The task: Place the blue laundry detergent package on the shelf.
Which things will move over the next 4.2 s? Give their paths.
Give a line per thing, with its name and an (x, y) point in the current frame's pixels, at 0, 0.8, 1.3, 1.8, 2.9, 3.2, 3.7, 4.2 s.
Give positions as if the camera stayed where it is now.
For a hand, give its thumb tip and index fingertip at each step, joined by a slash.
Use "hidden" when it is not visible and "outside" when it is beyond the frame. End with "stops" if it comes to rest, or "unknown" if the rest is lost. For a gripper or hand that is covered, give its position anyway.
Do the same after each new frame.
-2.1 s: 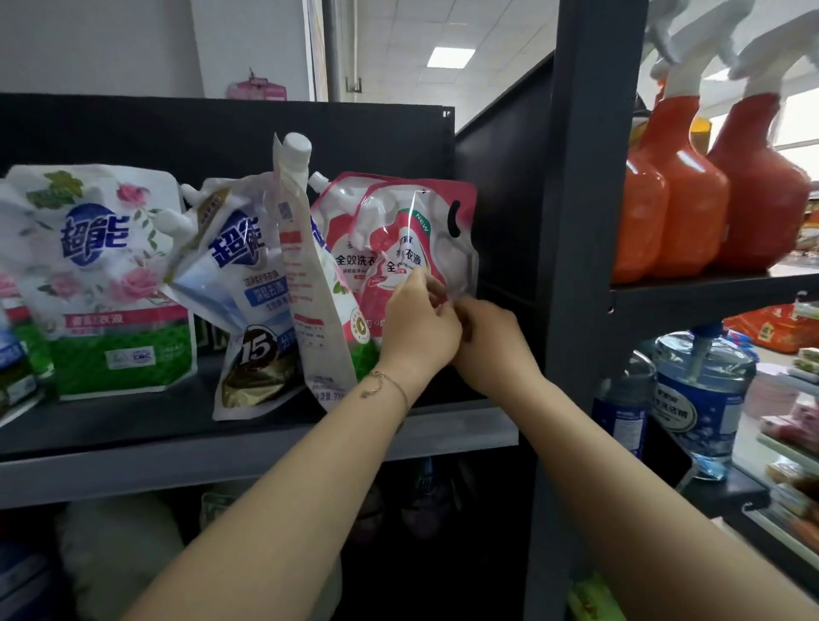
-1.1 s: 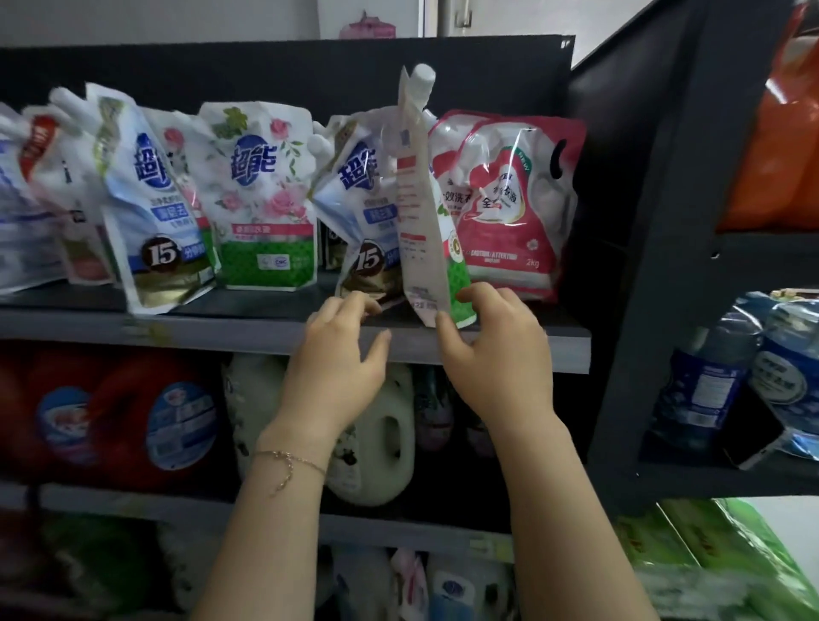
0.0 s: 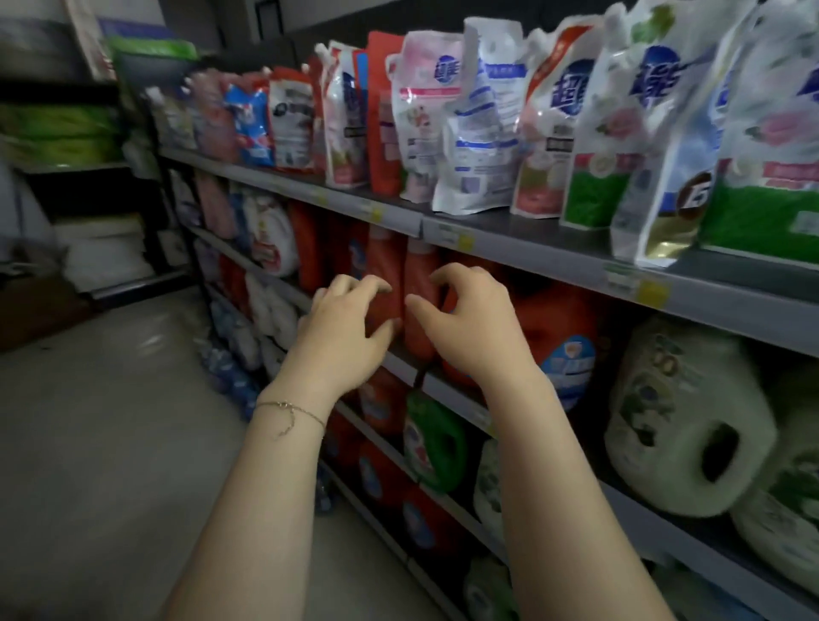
left hand: (399, 316)/(393, 289) (300, 238)/(298, 218) (286, 205)/(281, 185) (255, 188)/(254, 173) (253, 162)/(254, 154) (244, 151)/(245, 156) (243, 147)/(236, 135) (247, 142)/(257, 130)
right hand: (408, 292)/(428, 278) (288, 204)/(302, 196) (283, 173)/(293, 168) (261, 159)/(272, 154) (243, 148)/(254, 145) (244, 144)/(256, 142) (240, 146)/(256, 125) (244, 116)/(249, 100)

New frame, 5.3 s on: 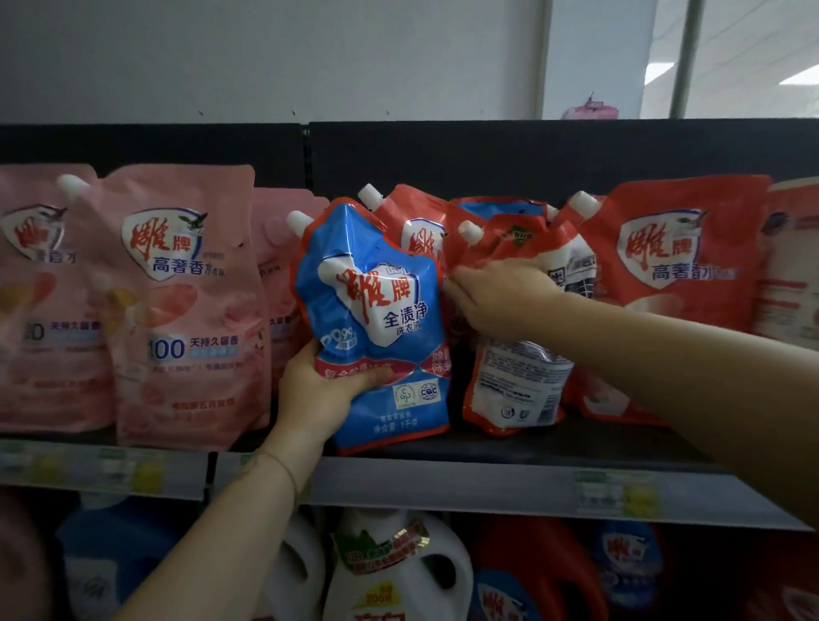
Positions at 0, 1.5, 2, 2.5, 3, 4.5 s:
blue detergent pouch with red trim: (374, 328) (313, 313) (323, 332) stops
red OMO pouch with blue label and white back: (531, 327) (607, 310) (593, 303) (593, 300) (605, 301) (609, 306)
red OMO pouch with blue label: (502, 243) (502, 243) (507, 279) (509, 290) (556, 267) (558, 287)
red Diao 120 detergent pouch: (416, 241) (416, 241) (410, 276) (422, 280) (490, 298) (495, 286)
left hand: (397, 372)/(366, 341) (349, 341)/(311, 327) (348, 364)/(313, 342) (352, 372)/(317, 349) stops
right hand: (437, 278)/(453, 283) (528, 391)/(508, 378) (433, 331)/(379, 282) (412, 382)/(370, 325) (474, 339)/(451, 332) (450, 378)/(431, 351)

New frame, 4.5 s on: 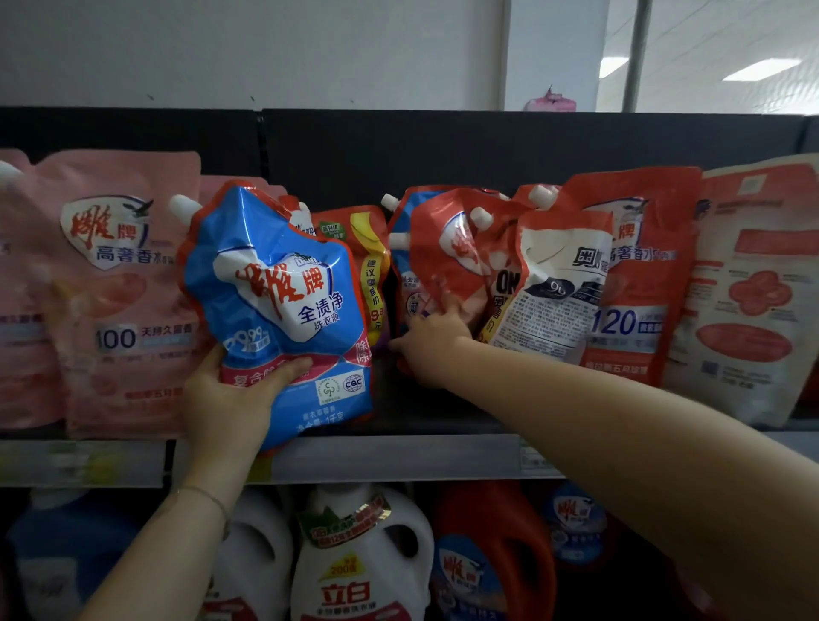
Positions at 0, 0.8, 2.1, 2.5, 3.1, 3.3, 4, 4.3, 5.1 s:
blue detergent pouch with red trim: (280, 316) (278, 315) (288, 296) (293, 305) (292, 309) (287, 308) (261, 325) (260, 326) (267, 324)
red OMO pouch with blue label and white back: (553, 288) (573, 301) (572, 336) (579, 337) (588, 329) (566, 319) (325, 224) (353, 288) (356, 273)
left hand: (307, 357)/(267, 334) (305, 358)/(263, 329) (316, 329)/(282, 314) (319, 338)/(285, 326) (324, 337)/(285, 325) (322, 336)/(284, 327) (277, 354)/(242, 338) stops
right hand: (408, 361)/(390, 336) (429, 373)/(416, 337) (498, 201)/(479, 179) (494, 245)/(503, 206) (530, 303)/(534, 254) (514, 282)/(523, 277) (350, 252)/(339, 250) (365, 276)/(367, 218) (376, 348)/(334, 296)

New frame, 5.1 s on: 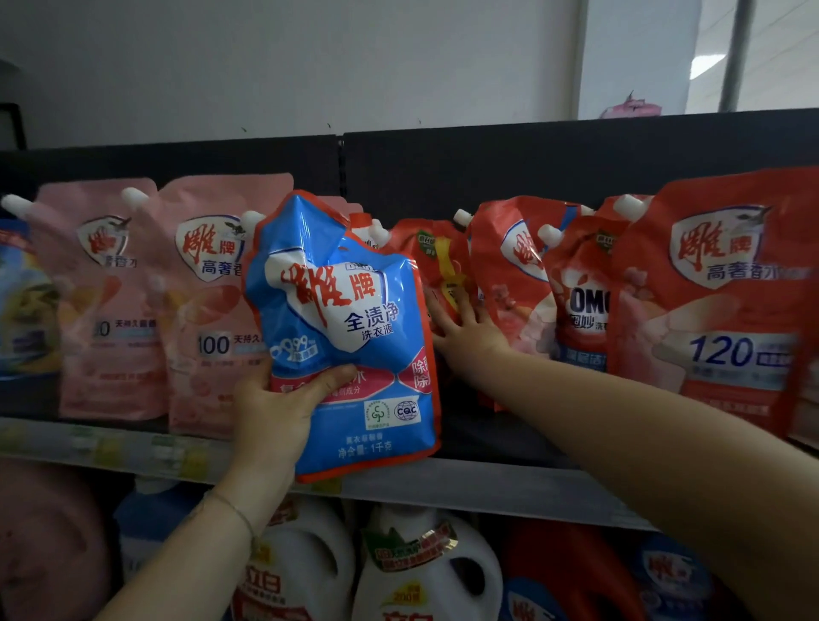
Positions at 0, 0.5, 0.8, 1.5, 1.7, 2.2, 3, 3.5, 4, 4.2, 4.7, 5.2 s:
blue detergent pouch with red trim: (346, 337) (346, 340) (345, 341) (347, 345) (349, 340) (388, 321) (523, 326) (518, 327) (522, 325) (526, 324) (540, 321) (555, 314)
red OMO pouch with blue label and white back: (433, 288) (436, 289) (464, 292) stops
red OMO pouch with blue label: (582, 297) (582, 297) (582, 297) (582, 297) (582, 297) (582, 297) (582, 297) (590, 293) (609, 301) (619, 302) (647, 306) (651, 297)
red Diao 120 detergent pouch: (514, 288) (514, 288) (516, 296) (497, 303) (494, 309) (626, 318) (803, 319) outside stops
left hand: (351, 365)/(324, 349) (351, 365)/(325, 349) (351, 368)/(324, 356) (355, 365)/(329, 355) (359, 364)/(332, 353) (394, 343)/(369, 329) (524, 356)/(505, 333) (516, 360)/(499, 331) (534, 396)/(465, 316) (536, 418)/(467, 307) (551, 409)/(472, 303) (563, 399)/(489, 308)
right hand: (445, 365)/(405, 311) (425, 356)/(408, 314) (489, 363)/(495, 308) (508, 320)/(517, 343) (502, 336)/(517, 368) (644, 358)/(657, 395) (765, 350)/outside (576, 367)/(546, 317) (602, 364)/(577, 326) (622, 370)/(589, 334) (652, 374)/(622, 331) (636, 350)/(611, 338)

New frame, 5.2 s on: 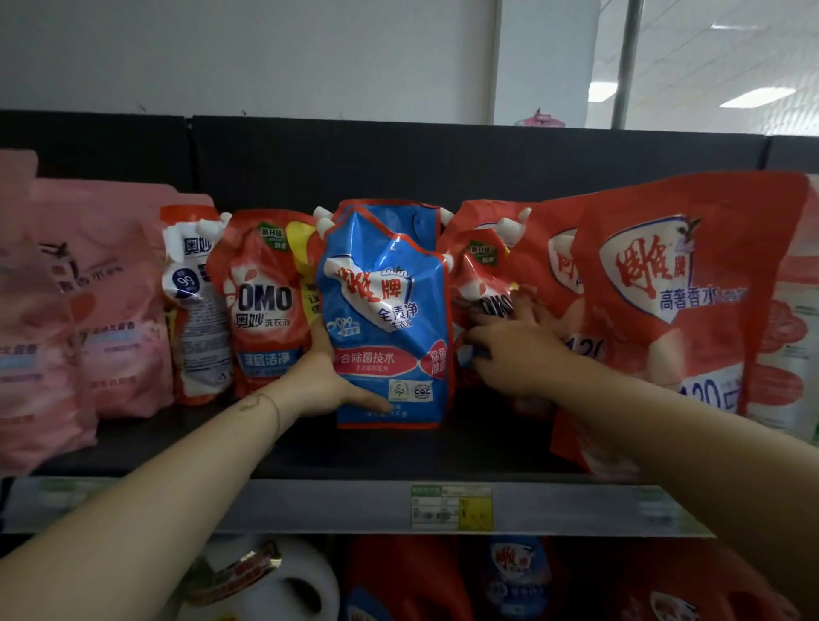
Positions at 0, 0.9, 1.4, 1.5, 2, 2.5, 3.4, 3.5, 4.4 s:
blue detergent pouch with red trim: (385, 318) (374, 307) (371, 303) (369, 305) (363, 297) (372, 291) (356, 286) stops
red OMO pouch with blue label and white back: (264, 302) (264, 302) (264, 302) (264, 302) (264, 302) (264, 302) (219, 294) (220, 294) (236, 293)
red OMO pouch with purple label: (196, 305) (196, 305) (196, 305) (196, 305) (196, 305) (196, 305) (191, 285) (190, 284) (193, 304)
left hand: (391, 405)/(336, 310) (332, 251)/(298, 263) (336, 304)/(289, 268) (361, 375)/(328, 296) (372, 399)/(354, 293) (376, 381)/(372, 283) (231, 304)/(237, 328) (232, 303)/(235, 327) (164, 275)/(159, 277)
right hand: (472, 352)/(457, 340) (442, 254)/(445, 258) (429, 295)/(455, 267) (405, 376)/(411, 308) (393, 398)/(371, 314) (397, 388)/(381, 302) (261, 377)/(266, 314) (257, 389)/(265, 313) (272, 364)/(255, 319)

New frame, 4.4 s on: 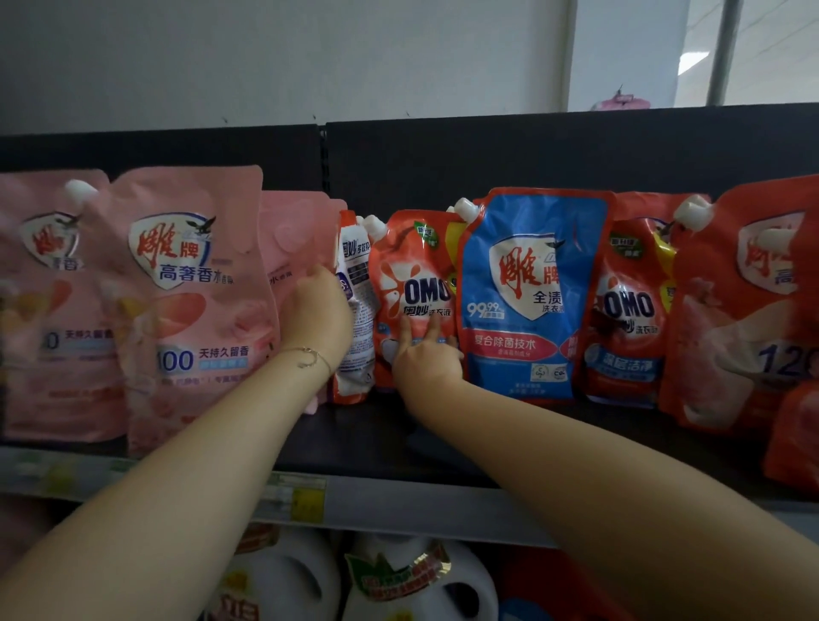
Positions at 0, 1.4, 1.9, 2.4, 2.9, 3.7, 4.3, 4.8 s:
red OMO pouch with purple label: (353, 307) (431, 318) (434, 315) (427, 312) (403, 311) (407, 311) (399, 306) (399, 307)
left hand: (330, 279)/(321, 281) (402, 339)/(367, 326) (442, 344)/(389, 327) (431, 331)/(410, 319) (419, 314)/(380, 309) (433, 384)/(346, 294) (442, 411)/(380, 291) (442, 410)/(384, 292)
right hand: (416, 366)/(395, 321) (447, 377)/(452, 351) (439, 371)/(460, 339) (435, 365)/(463, 337) (413, 361)/(444, 338) (417, 367)/(455, 339) (407, 369)/(442, 336) (407, 371)/(441, 335)

